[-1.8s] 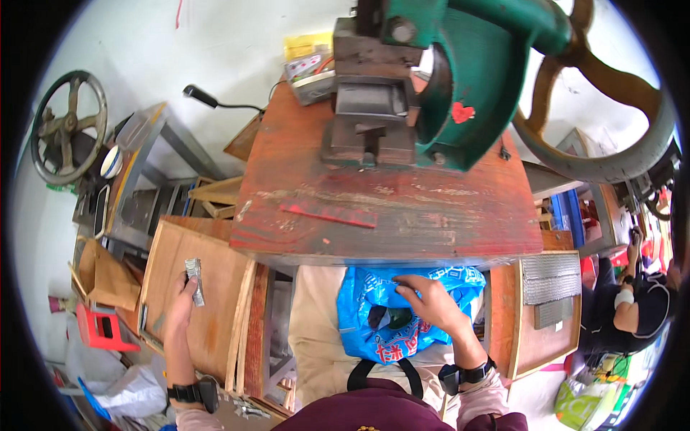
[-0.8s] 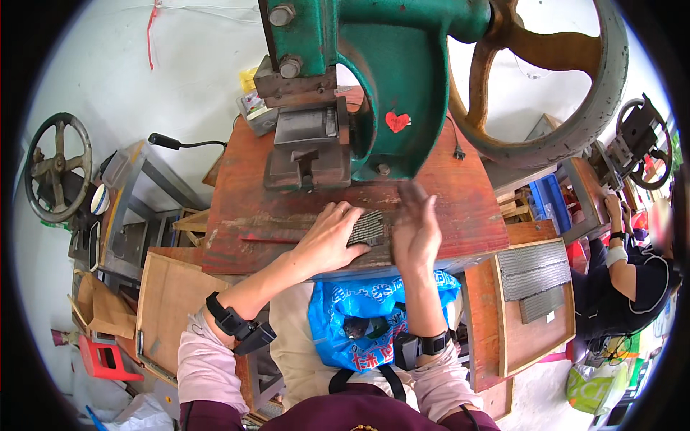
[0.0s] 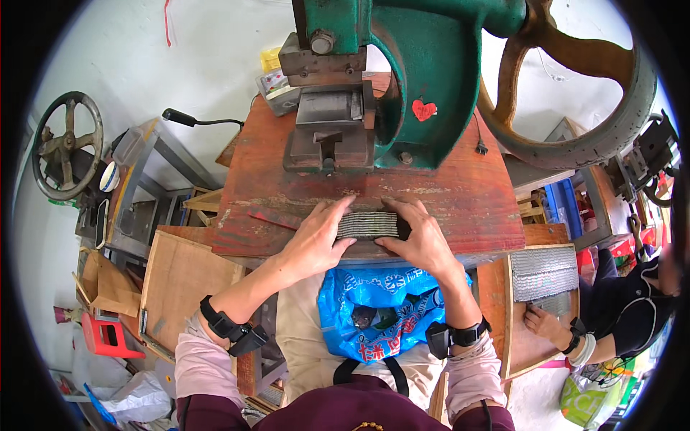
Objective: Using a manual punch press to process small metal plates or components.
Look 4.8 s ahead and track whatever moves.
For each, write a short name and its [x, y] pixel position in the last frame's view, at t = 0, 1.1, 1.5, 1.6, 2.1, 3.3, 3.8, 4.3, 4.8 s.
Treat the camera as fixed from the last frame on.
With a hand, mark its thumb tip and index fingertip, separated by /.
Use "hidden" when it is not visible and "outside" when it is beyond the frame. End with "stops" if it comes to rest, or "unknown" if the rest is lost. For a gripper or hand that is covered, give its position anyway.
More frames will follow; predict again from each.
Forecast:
stack of metal link strips: [368, 224] [332, 102] [335, 97] stops
flat red bar: [273, 221] [273, 221] [310, 118] [317, 110] [326, 110] [322, 110] [307, 108] [306, 111] [312, 109]
small dark block: [403, 226] [371, 97] [374, 95] [371, 95] [422, 200] [371, 99] [373, 99] [379, 102] hidden
single metal link strip: hidden hidden hidden hidden hidden hidden [244, 128] [177, 268] hidden
left hand: [352, 243]/[351, 195] [284, 195]/[276, 159] [292, 134]/[288, 115] [304, 119]/[292, 102] [315, 115]/[298, 96] [307, 102]/[296, 103] [222, 128]/[215, 129] [182, 263]/[180, 268] [282, 130]/[263, 110]
right hand: [383, 243]/[387, 200] [358, 103]/[379, 75] [364, 99]/[382, 72] [368, 108]/[384, 78] [416, 201]/[423, 184] [342, 115]/[379, 91] [347, 112]/[380, 89] [354, 110]/[386, 87] [350, 112]/[383, 94]

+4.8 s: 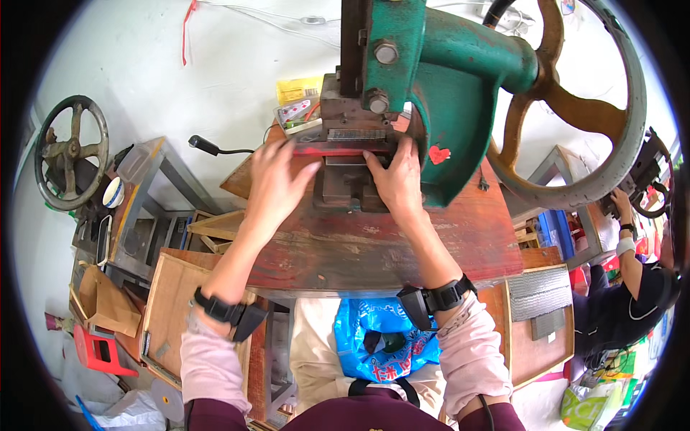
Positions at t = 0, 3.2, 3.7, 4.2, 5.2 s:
flat red bar: [336, 150] [336, 160] [336, 160] [351, 160] [329, 159]
left hand: [304, 167]/[285, 145] [199, 302]/[193, 295] [226, 316]/[216, 303] [332, 158]/[314, 137] [314, 167]/[302, 156]

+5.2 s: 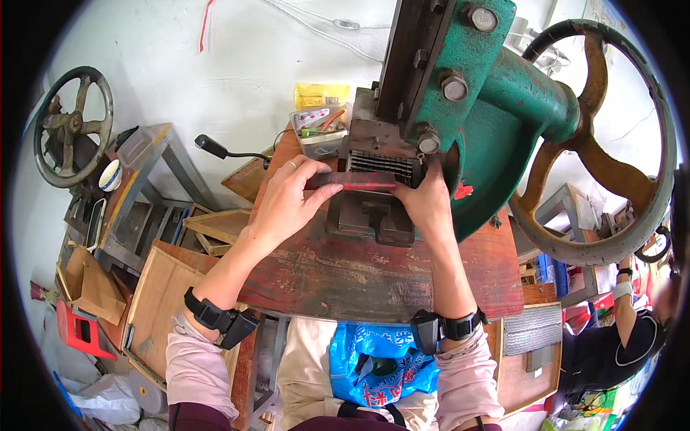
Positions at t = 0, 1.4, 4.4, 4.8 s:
stack of metal link strips: [381, 165] [381, 165] [353, 285] [347, 349]
flat red bar: [354, 181] [379, 173] hidden [318, 266]
large spoked press handwheel: [588, 138] [587, 136] [586, 154] [586, 154]
left hand: [337, 188]/[325, 173] [368, 178]/[340, 150] [353, 298]/[337, 283] [347, 356]/[339, 353]
right hand: [396, 184]/[427, 149] [639, 81]/[643, 95] [371, 306]/[364, 284] [376, 327]/[370, 310]

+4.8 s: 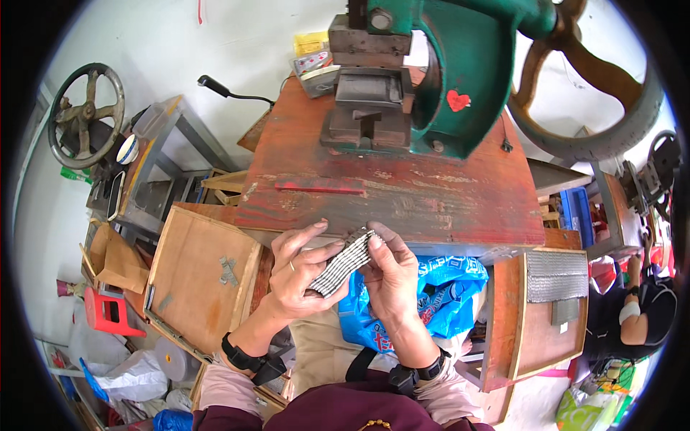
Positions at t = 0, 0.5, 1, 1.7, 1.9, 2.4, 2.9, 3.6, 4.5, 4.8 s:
stack of metal link strips: [342, 263] [362, 272] [366, 276] [380, 286] [408, 294] hidden hidden hidden hidden hidden
left hand: [345, 274]/[332, 265] [362, 285]/[343, 277] [364, 288]/[349, 282] [374, 304]/[360, 297] [395, 315]/[387, 291] [190, 330]/[185, 326] [178, 334]/[181, 330] [193, 304]/[192, 296] [193, 352]/[199, 341] [192, 347]/[194, 343]
right hand: [375, 241]/[371, 225] [425, 246]/[388, 233] [428, 248]/[389, 235] [418, 255]/[397, 241] [425, 266]/[428, 250] [397, 310]/[402, 293] [393, 300]/[399, 294] [393, 299]/[397, 293] [391, 304]/[394, 296] [394, 309]/[391, 302]

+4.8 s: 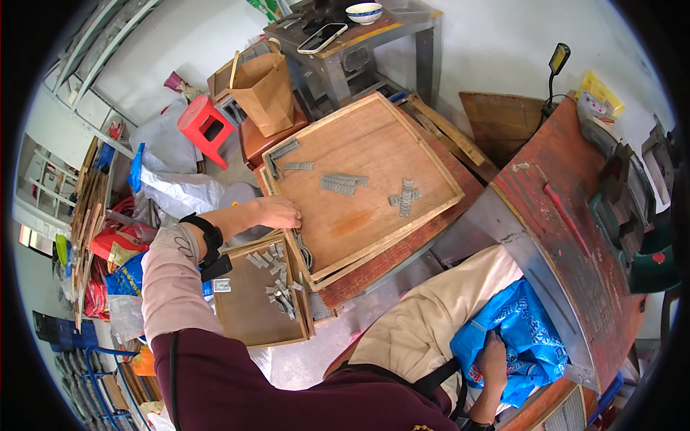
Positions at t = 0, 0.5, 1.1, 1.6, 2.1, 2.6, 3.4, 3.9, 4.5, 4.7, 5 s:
second stack of metal link strips: [341, 183] [344, 189] [337, 185] [337, 185] [339, 188] [340, 189] [599, 301] [593, 288] [586, 282] [583, 282] [593, 278]
left hand: [285, 225]/[290, 222] [323, 198]/[333, 189] [298, 267]/[311, 254] [298, 258]/[306, 253] [326, 196]/[339, 180] [331, 202]/[333, 183] [582, 293]/[601, 280] [581, 298]/[601, 276] [573, 294]/[596, 267] [570, 288]/[599, 264] [579, 278]/[608, 258]
right hand: [486, 344]/[488, 337] [487, 348]/[486, 337] [487, 346]/[486, 338] [481, 341]/[487, 334] [484, 342]/[487, 335] [478, 340]/[482, 337] [591, 311]/[631, 290] [624, 307]/[619, 283] [615, 295]/[616, 273] [578, 297]/[606, 271] [590, 296]/[614, 276]

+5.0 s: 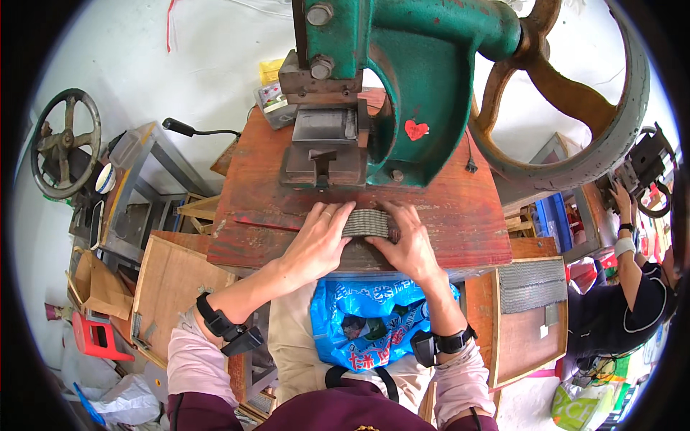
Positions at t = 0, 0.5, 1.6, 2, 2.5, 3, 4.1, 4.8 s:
flat red bar: [265, 222] [265, 222] [265, 222] [265, 222] [265, 222] [265, 222] [265, 222] [273, 208]
small dark block: [394, 228] [401, 230] [410, 229] [396, 240] [375, 255] [404, 224] [364, 125] [365, 115]
second stack of metal link strips: [365, 223] [364, 225] [365, 217] [369, 214] [365, 220] [365, 220] [321, 125] [327, 116]
single metal link strip: hidden hidden [372, 232] [363, 252] [196, 307] [182, 309] hidden hidden
left hand: [345, 241]/[352, 202] [352, 243]/[352, 202] [354, 237]/[353, 200] [379, 250]/[382, 225] [205, 304]/[207, 302] [327, 256]/[318, 221] [311, 137]/[264, 94] [256, 222]/[257, 202]
right hand: [372, 241]/[382, 201] [385, 241]/[394, 218] [390, 239]/[399, 228] [398, 239]/[400, 233] [371, 261]/[374, 246] [393, 243]/[398, 200] [337, 144]/[380, 104] [353, 120]/[365, 104]

